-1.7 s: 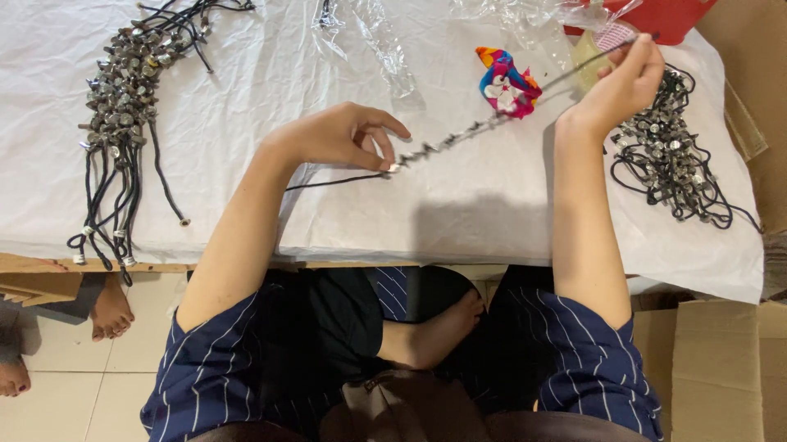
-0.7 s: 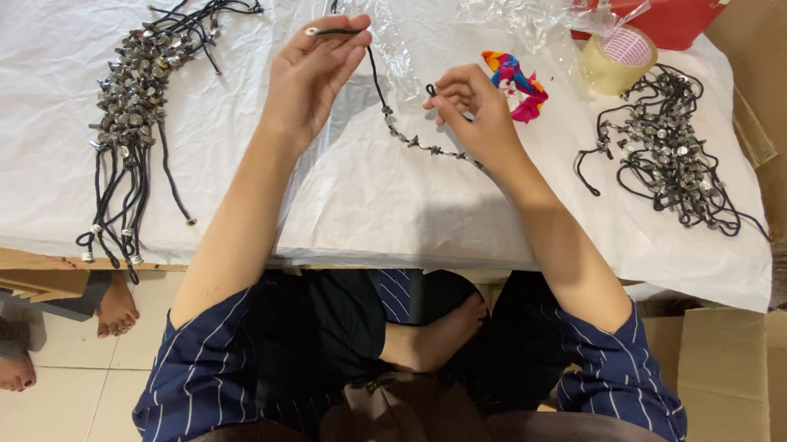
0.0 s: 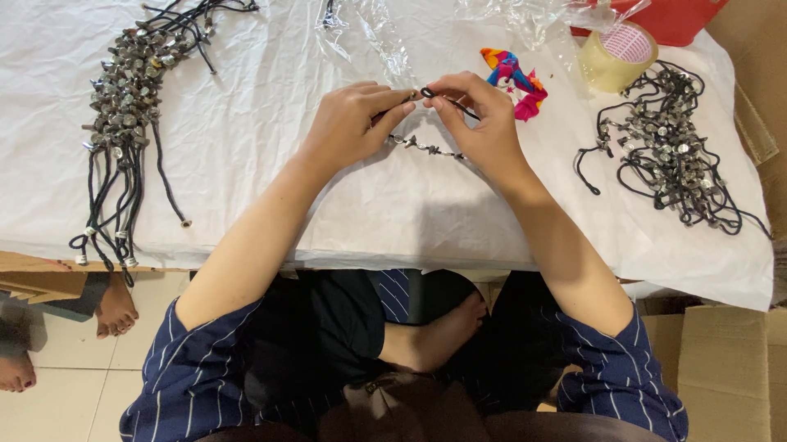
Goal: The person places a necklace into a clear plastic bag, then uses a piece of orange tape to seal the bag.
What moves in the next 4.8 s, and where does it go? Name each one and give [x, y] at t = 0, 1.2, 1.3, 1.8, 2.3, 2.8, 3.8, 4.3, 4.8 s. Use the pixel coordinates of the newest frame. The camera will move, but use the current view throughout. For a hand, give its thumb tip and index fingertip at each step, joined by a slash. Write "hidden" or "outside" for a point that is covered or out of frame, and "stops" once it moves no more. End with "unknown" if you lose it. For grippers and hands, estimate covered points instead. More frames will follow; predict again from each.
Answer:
black cord necklace with silver beads: [433, 149] [433, 150] [433, 150] [432, 149] [433, 148] [432, 147] [409, 139] [424, 146] [425, 148]
left hand: [409, 106]/[416, 98] [408, 110]/[406, 112] [405, 108]/[409, 113] [416, 108]/[421, 97] [417, 109]/[419, 95] [418, 104]/[416, 99] [413, 110]/[412, 122] [413, 101]/[407, 121] [413, 103]/[421, 100]
right hand: [433, 99]/[431, 89] [425, 106]/[418, 99] [423, 110]/[419, 99] [421, 108]/[424, 101] [422, 103]/[425, 95] [424, 99]/[428, 95] [424, 114]/[413, 123] [424, 113]/[420, 113] [426, 100]/[436, 90]

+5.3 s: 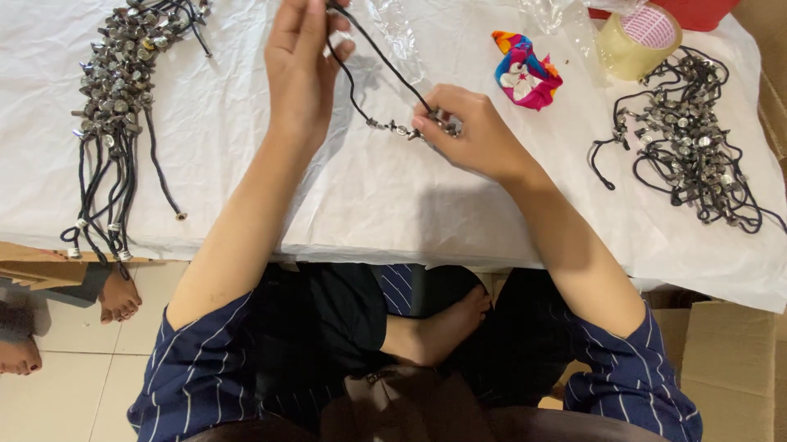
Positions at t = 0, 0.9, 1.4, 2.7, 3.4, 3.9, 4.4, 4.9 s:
black cord necklace with silver beads: [412, 131] [396, 130] [395, 91] [427, 39] [430, 54] [433, 86] [431, 81] [429, 73]
left hand: [319, 4]/outside outside outside outside/[251, 1] [267, 8]/[264, 16] [372, 44]/[349, 27] [411, 100]/[425, 75] [399, 71]/[405, 71]
right hand: [417, 120]/[420, 124] [425, 134]/[411, 130] [434, 110]/[430, 72] [486, 34]/[491, 32] [477, 52]/[478, 44] [463, 64]/[466, 57] [472, 62]/[475, 56] [450, 89]/[452, 63]

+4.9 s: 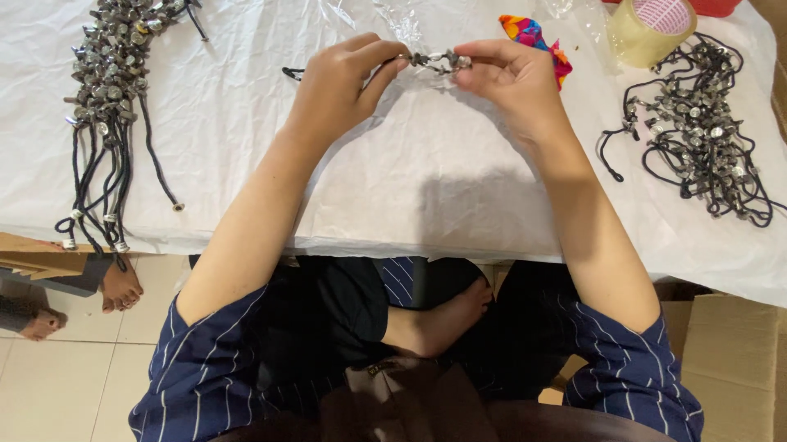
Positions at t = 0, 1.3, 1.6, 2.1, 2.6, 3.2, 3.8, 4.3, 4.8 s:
black cord necklace with silver beads: [433, 61] [438, 83] [438, 89] [441, 69] [442, 52] [459, 39] [470, 36] [469, 50] [438, 95]
left hand: [401, 59]/[407, 59] [423, 92]/[417, 70] [408, 84]/[397, 79] [401, 66]/[396, 69] [388, 47]/[386, 73] [399, 42]/[381, 87] [378, 45]/[381, 49] [352, 64]/[372, 53] [454, 118]/[450, 50]
right hand: [454, 78]/[457, 51] [463, 55]/[449, 90] [450, 99]/[431, 78] [468, 82]/[456, 56] [474, 63]/[470, 43] [508, 36]/[520, 29] [524, 32]/[529, 9] [521, 26]/[516, 28] [459, 73]/[457, 66]

